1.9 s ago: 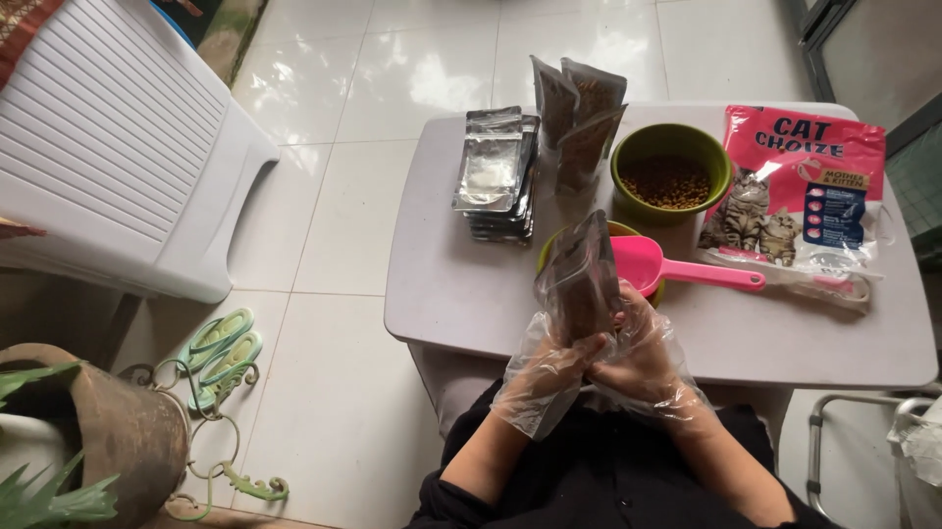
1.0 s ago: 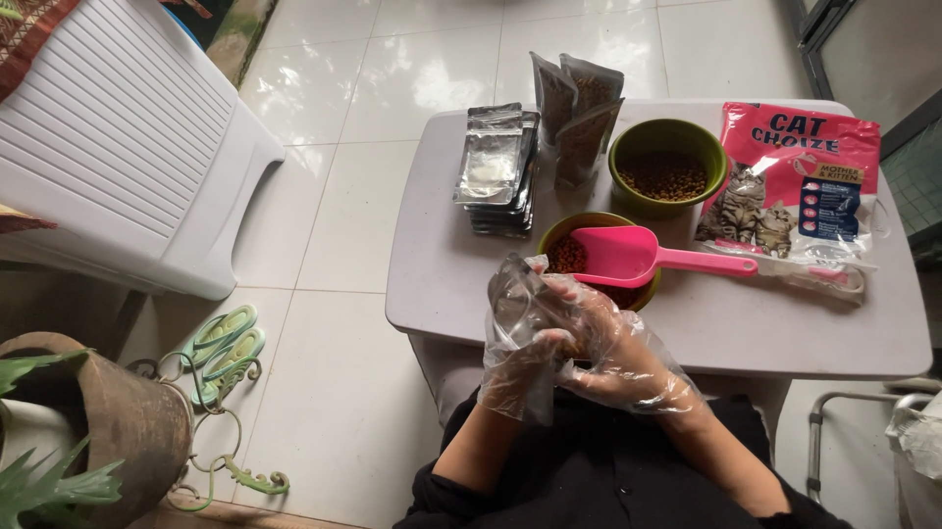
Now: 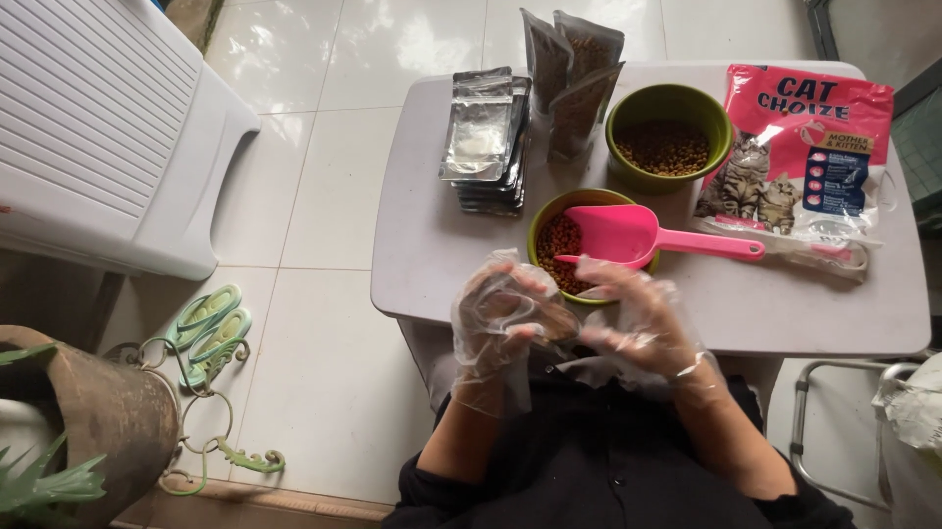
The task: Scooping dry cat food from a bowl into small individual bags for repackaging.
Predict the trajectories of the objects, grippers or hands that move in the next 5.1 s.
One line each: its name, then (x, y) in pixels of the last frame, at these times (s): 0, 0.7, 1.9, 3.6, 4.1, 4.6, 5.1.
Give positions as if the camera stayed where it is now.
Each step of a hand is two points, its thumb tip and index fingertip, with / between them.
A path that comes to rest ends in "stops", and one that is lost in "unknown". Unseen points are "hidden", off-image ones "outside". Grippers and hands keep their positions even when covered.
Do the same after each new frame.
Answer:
clear and foil zip pouch of kibble: (523, 310) (489, 297) (553, 235) (557, 226) (555, 220) (558, 218) (563, 219)
pink plastic scoop: (648, 237) (648, 237) (668, 232) (638, 224) (631, 223) (616, 197) (627, 203)
left hand: (544, 335)/(509, 258) (507, 296)/(484, 250) (583, 262)/(569, 203) (580, 240)/(573, 202) (581, 236)/(574, 200) stops
right hand: (580, 335)/(586, 271) (751, 268)/(817, 255) (714, 232)/(709, 225) (651, 222)/(639, 206) (626, 230)/(620, 206) (633, 178)/(609, 194) (613, 196)/(619, 212)

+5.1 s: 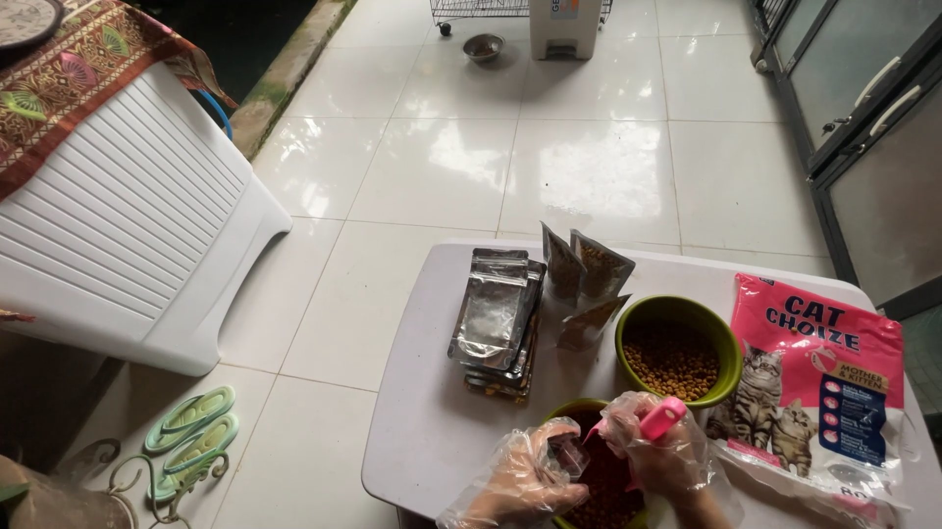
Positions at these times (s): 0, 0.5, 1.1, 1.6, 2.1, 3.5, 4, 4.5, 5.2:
pink plastic scoop: (633, 438) (624, 435) (622, 437) (632, 441) (643, 454) (649, 457) (644, 449) (638, 450) (658, 464)
right hand: (619, 411)/(624, 430) (636, 414)/(624, 424) (624, 425)/(607, 411) (648, 423)/(631, 425) (655, 442)/(638, 444) (630, 454)/(650, 456) (649, 428)/(633, 446) (674, 421)/(667, 426) (688, 411)/(696, 435)

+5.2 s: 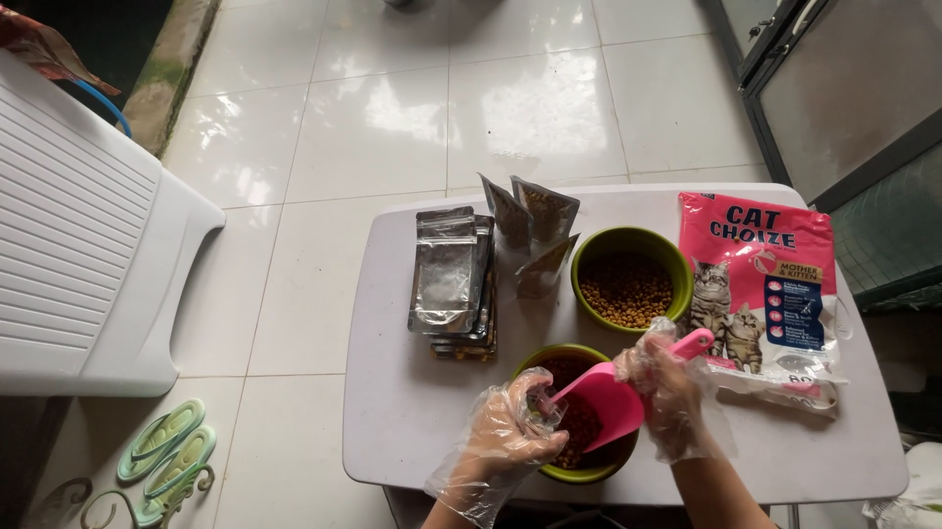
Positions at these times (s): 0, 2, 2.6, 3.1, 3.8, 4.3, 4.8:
pink plastic scoop: (621, 392) (608, 385) (630, 387) (680, 389) (718, 361) (751, 353) (769, 359)
left hand: (562, 438)/(551, 382) (556, 417)/(546, 373) (575, 428)/(552, 374) stops
right hand: (644, 338)/(653, 358) (653, 317)/(636, 355) (697, 325)/(689, 348) (764, 333)/(730, 355) (816, 314)/(769, 334) (865, 295)/(813, 311) (840, 312)/(820, 307)

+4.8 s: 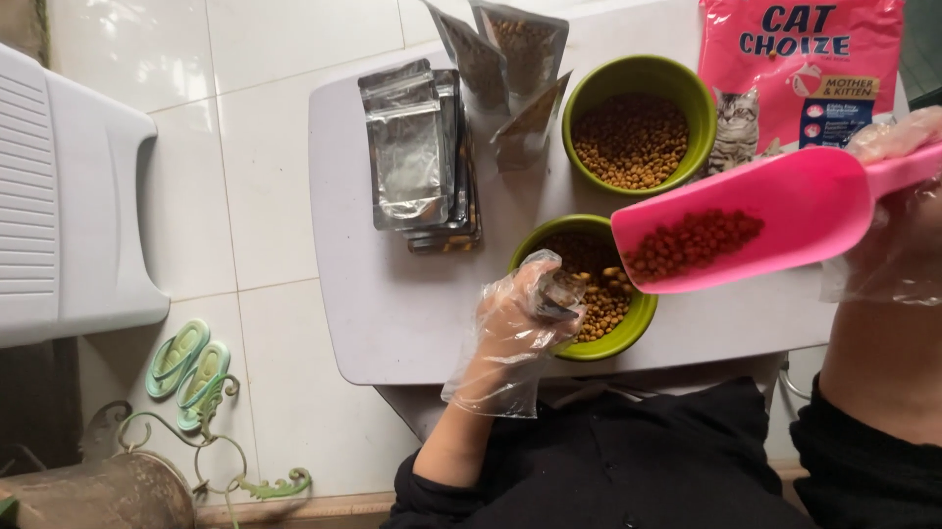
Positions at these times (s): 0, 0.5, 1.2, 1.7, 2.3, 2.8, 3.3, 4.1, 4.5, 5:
clear and foil zip pouch of kibble: (556, 297) (554, 301) (552, 297) (553, 295) (554, 296) (557, 295) (561, 299) (565, 300) (561, 301) (538, 316)
pink plastic scoop: (802, 209) (796, 209) (795, 262) (785, 284) (767, 248) (749, 217) (758, 213) (753, 227) (738, 241) (693, 362)
left hand: (577, 316)/(555, 264) (573, 324)/(554, 267) (573, 317)/(554, 266) (575, 315)/(558, 262) (574, 315)/(554, 261) (576, 320)/(555, 262) (577, 329)/(558, 266) (577, 335)/(562, 268) (576, 328)/(559, 268) (570, 343)/(548, 279)
right hand: (909, 138)/(880, 134) (908, 162)/(826, 143) outside/(853, 177) (941, 119)/(859, 172) (924, 119)/(857, 144) (916, 115)/(847, 159) (907, 223)/(876, 192) (860, 314)/(864, 244) (905, 159)/(851, 165) (802, 200)/(777, 230)

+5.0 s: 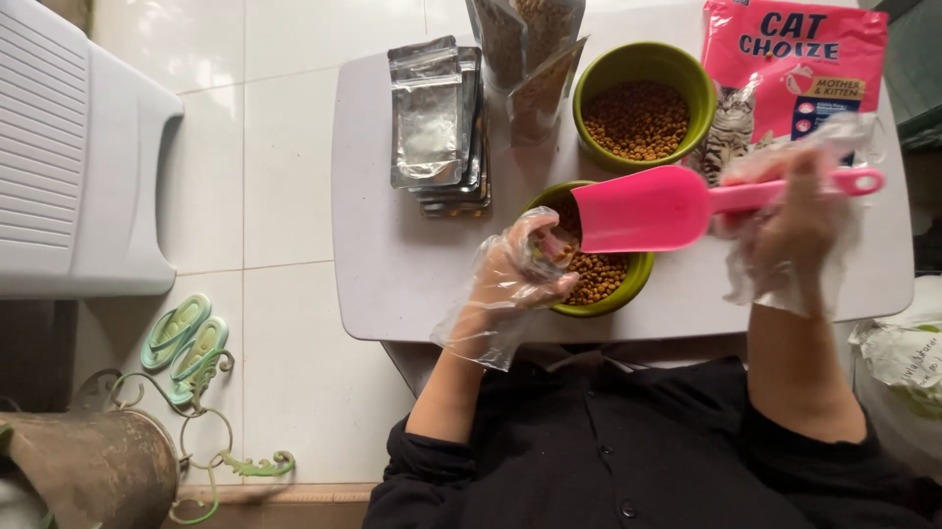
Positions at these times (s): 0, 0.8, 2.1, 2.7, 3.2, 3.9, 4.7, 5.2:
clear and foil zip pouch of kibble: (545, 254) (517, 410) (637, 312) (626, 311) (634, 322) (598, 276) (606, 269) (623, 248)
pink plastic scoop: (689, 204) (701, 308) stops
left hand: (573, 279)/(556, 221) (468, 397)/(505, 313) (657, 449)/(647, 379) (640, 408)/(623, 350) (650, 414)/(639, 378) (639, 360)/(621, 314) (649, 350)/(618, 312) (640, 368)/(612, 309)
right hand: (792, 147)/(769, 172) (724, 268)/(739, 269) (645, 350)/(620, 322) (670, 324)/(634, 319) (664, 340)/(628, 314) (653, 329)/(646, 293) (647, 325)/(649, 299) (668, 297)/(670, 298)

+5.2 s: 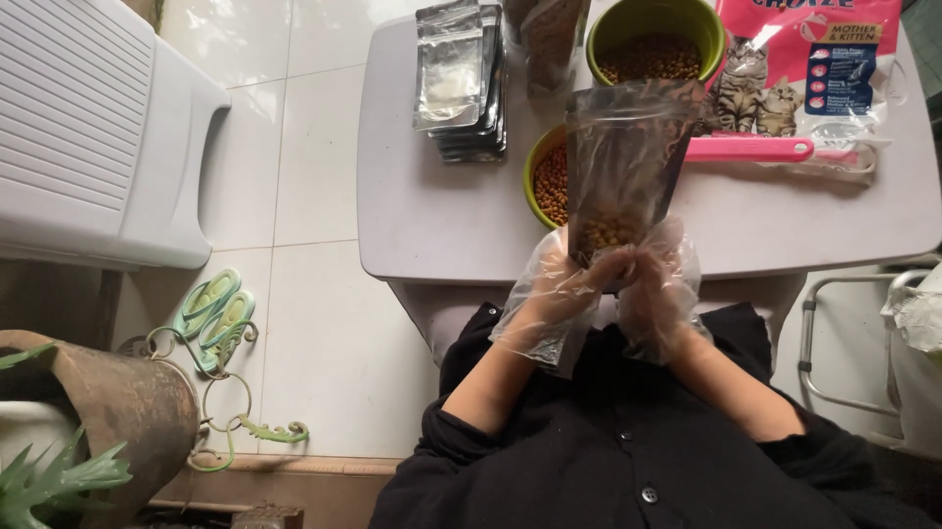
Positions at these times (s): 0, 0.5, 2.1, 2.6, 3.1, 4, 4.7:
clear and foil zip pouch of kibble: (626, 173) (589, 169) (594, 166) (578, 172) (579, 176) (549, 176) (645, 178)
left hand: (633, 251)/(611, 219) (616, 242)/(604, 225) (536, 229)/(567, 216) (556, 217)/(578, 220) (575, 219)/(587, 228) (551, 232)/(573, 236) (602, 221)/(598, 230)
right hand: (676, 243)/(676, 239) (683, 227)/(631, 190) (595, 241)/(583, 221) (671, 225)/(696, 190) (599, 262)/(662, 202) (591, 300)/(664, 217) (637, 226)/(624, 235)

